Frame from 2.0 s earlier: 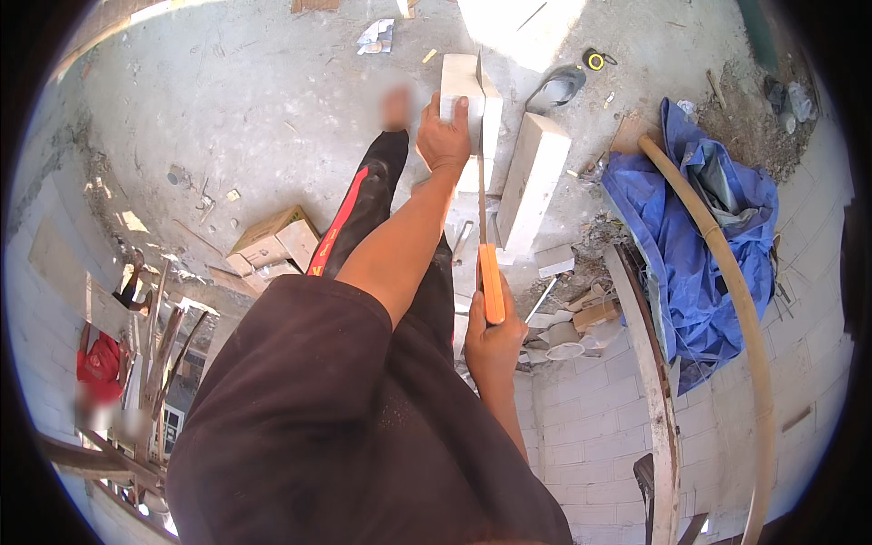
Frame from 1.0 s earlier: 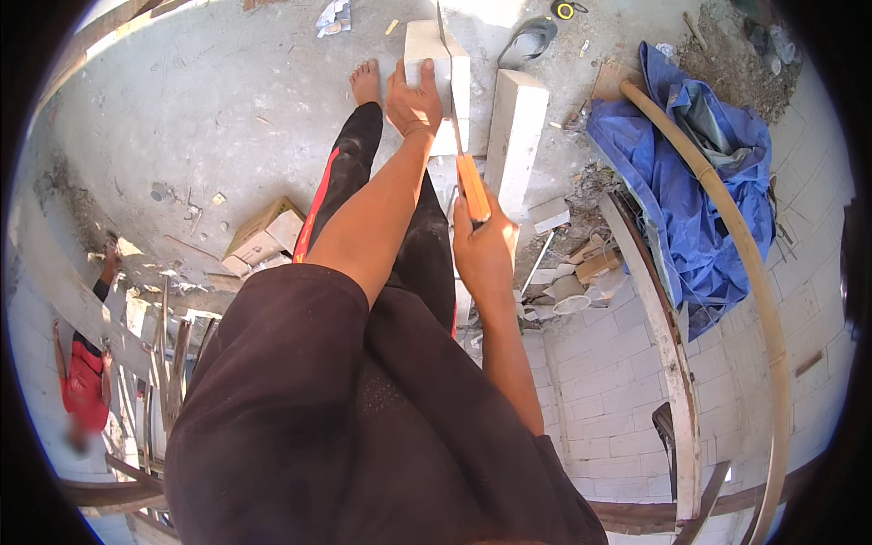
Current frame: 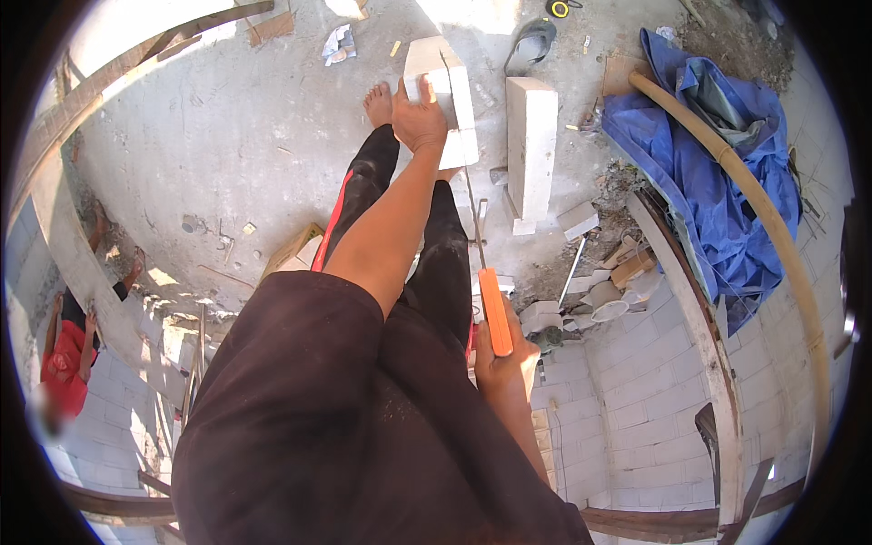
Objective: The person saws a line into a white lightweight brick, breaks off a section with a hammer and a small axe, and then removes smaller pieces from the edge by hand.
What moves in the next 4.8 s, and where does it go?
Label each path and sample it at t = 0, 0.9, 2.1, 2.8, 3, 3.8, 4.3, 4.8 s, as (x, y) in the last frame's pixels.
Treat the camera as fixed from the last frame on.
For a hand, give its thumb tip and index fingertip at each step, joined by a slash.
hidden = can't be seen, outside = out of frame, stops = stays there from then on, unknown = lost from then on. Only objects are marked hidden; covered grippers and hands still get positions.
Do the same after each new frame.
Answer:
white lightweight brick with saw cuts: (444, 98) (445, 102) (445, 106) (364, 93) (352, 91) (354, 88) (394, 71) (430, 43)
hand saw with orange handle: (478, 234) (467, 195) (507, 273) (496, 202) (480, 174) (435, 87) (409, 65) (427, 44)
left hand: (427, 74)/(409, 85) (426, 72)/(416, 79) (439, 73)/(390, 69) (298, 91)/(275, 88) (267, 90)/(267, 91) (262, 94)/(282, 92) (308, 63)/(326, 62) (375, 26)/(361, 27)
right hand: (479, 299)/(495, 265) (468, 278)/(486, 249) (497, 436)/(518, 405) (507, 295)/(501, 290) (488, 271)/(484, 276) (438, 166)/(436, 164) (420, 129)/(426, 117) (425, 111)/(434, 97)

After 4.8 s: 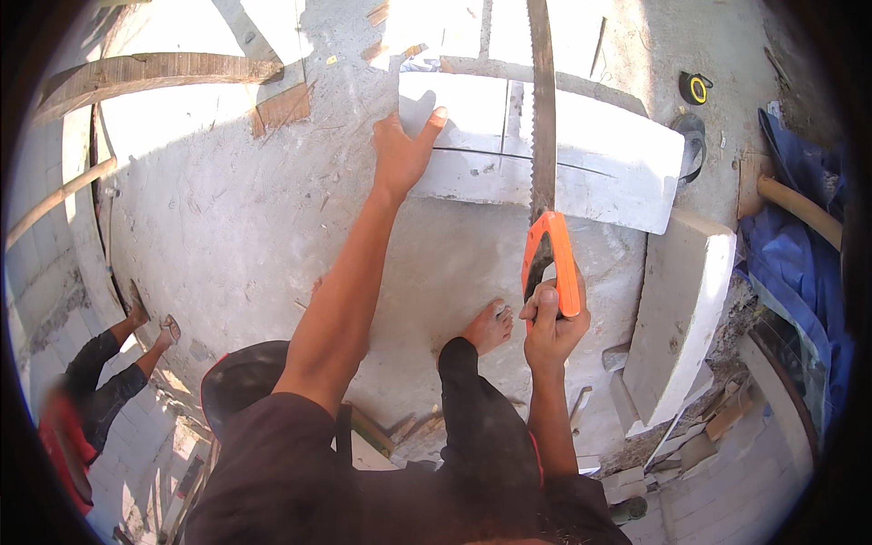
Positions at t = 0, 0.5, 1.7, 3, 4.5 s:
white lightweight brick with saw cuts: (534, 147) (539, 144) (547, 146) stops
hand saw with orange handle: (544, 143) (511, 147) (499, 282) (505, 233) (489, 276)
left hand: (441, 110)/(416, 116) (440, 105)/(404, 113) (444, 93)/(408, 103) (445, 91)/(413, 90) (441, 75)/(415, 80)
right hand: (546, 287)/(557, 255) (507, 271)/(525, 242) (490, 372)/(501, 353) (492, 334)/(504, 321) (482, 385)/(494, 368)

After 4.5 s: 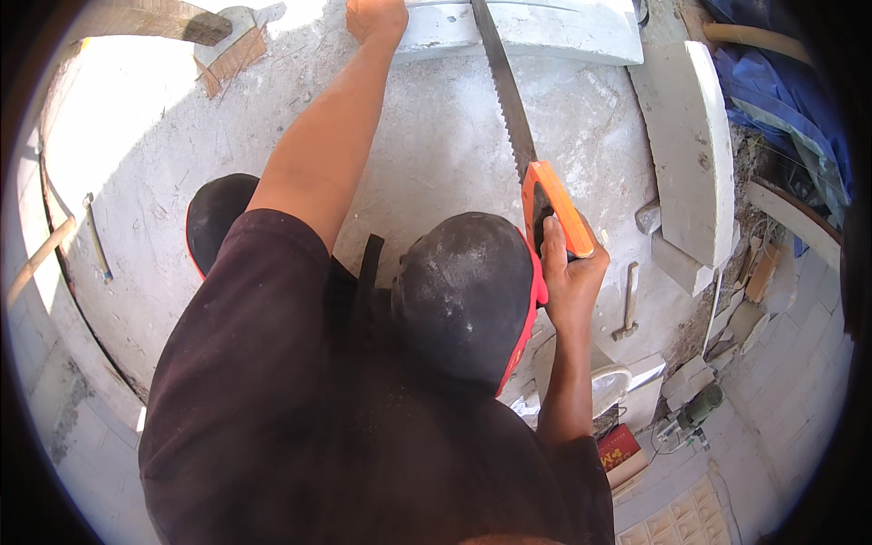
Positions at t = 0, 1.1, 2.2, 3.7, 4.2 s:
white lightweight brick with saw cuts: (515, 22) (509, 8) (506, 7) (509, 11) (509, 4)
hand saw with orange handle: (512, 109) (496, 58) (498, 114) (484, 77) (485, 92)
right hand: (553, 239)/(555, 221) (538, 174)/(535, 172) (517, 223)/(530, 201) (492, 188)/(504, 165) (493, 202)/(504, 173)

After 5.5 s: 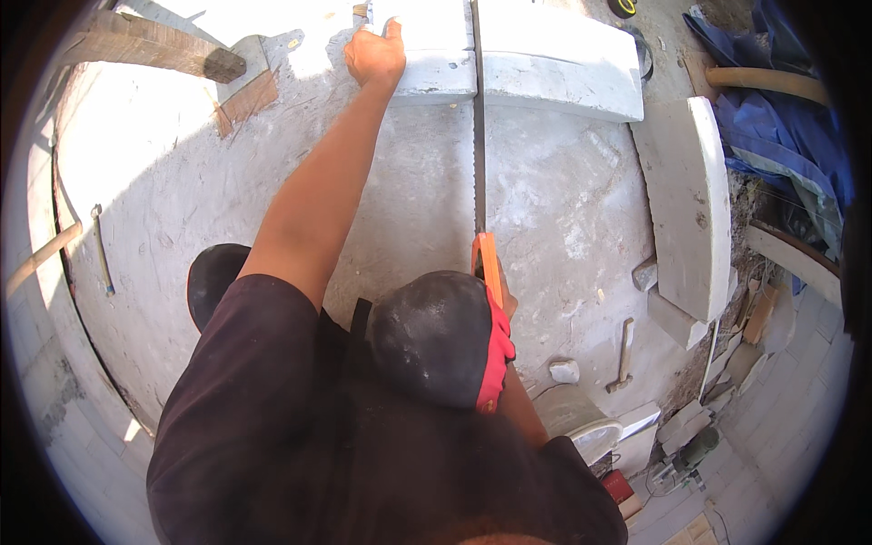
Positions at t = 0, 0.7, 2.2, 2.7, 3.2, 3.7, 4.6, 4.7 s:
white lightweight brick with saw cuts: (507, 57) (507, 49) (509, 50) (504, 46) (510, 49) (503, 43) (467, 87) (464, 91)
hand saw with orange handle: (480, 153) (470, 95) (476, 100) (595, 204) (593, 263) (603, 237) stops
left hand: (398, 22)/(377, 36) (389, 21)/(370, 40) (388, 15)/(370, 31) (389, 21)/(366, 31) (393, 47)/(369, 63) (385, 65)/(367, 80) (368, 1)/(336, 11) outside/(335, 12)
right hand: (481, 243)/(495, 214) (478, 201)/(493, 172) (489, 218)/(505, 186) (551, 372)/(573, 352) (541, 340)/(581, 327) (601, 59)/(636, 61) (531, 67)/(551, 75) (517, 69)/(536, 80)

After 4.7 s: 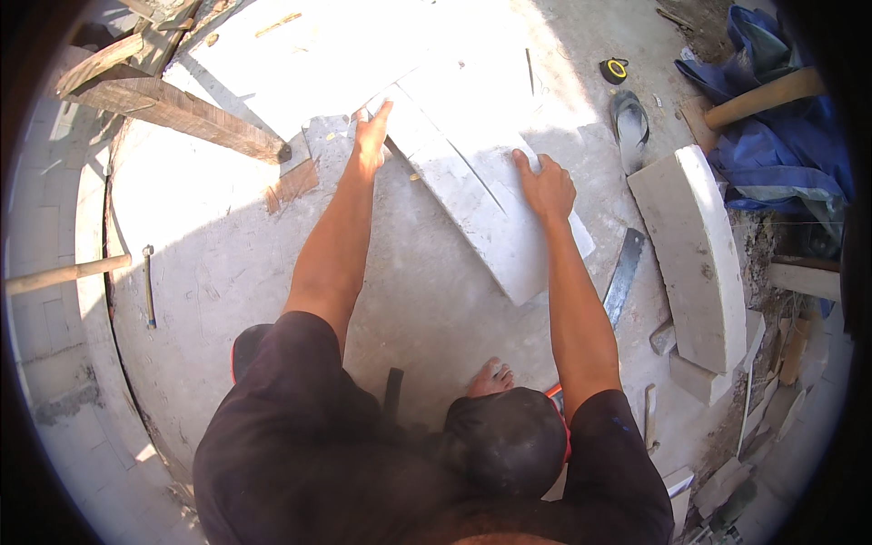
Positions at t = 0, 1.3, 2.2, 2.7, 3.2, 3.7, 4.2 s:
white lightweight brick with saw cuts: (474, 180) (601, 133) (471, 72) (456, 65) (456, 63) (452, 56) (449, 54)
hand saw with orange handle: (613, 302) (613, 302) (613, 302) (600, 323) (587, 222) (486, 136) (473, 136)
left hand: (388, 97)/(361, 106) (566, 291)/(444, 42) (374, 12)/outside outside outside outside outside
right hand: (517, 154)/(538, 162) (636, 232)/(621, 170) (557, 337)/(583, 331) (539, 397)/(550, 397) (551, 393)/(552, 394) (512, 319)/(514, 320) (505, 309)/(506, 315)

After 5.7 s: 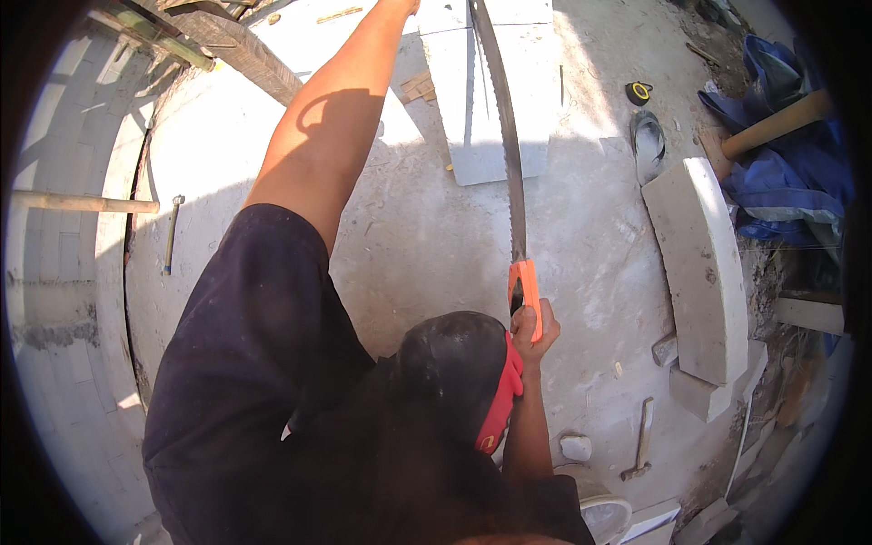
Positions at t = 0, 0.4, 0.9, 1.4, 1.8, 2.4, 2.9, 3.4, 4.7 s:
white lightweight brick with saw cuts: (488, 71) (479, 57) (486, 53) (477, 69) (481, 58) (476, 54) (480, 74) (477, 54) (519, 111)
hand saw with orange handle: (514, 163) (545, 166) (500, 114) (511, 234) (507, 114) (503, 120) (504, 142) (596, 203) (508, 321)
left hand: outside outside outside outside outside outside outside outside (499, 183)/(367, 62)
right hand: (521, 308)/(518, 322) (544, 330)/(538, 336) (520, 245)/(520, 260) (530, 373)/(528, 376) (535, 261)/(533, 275) (524, 255)/(526, 269) (514, 250)/(516, 267) (559, 365)/(555, 366) (664, 128)/(646, 94)

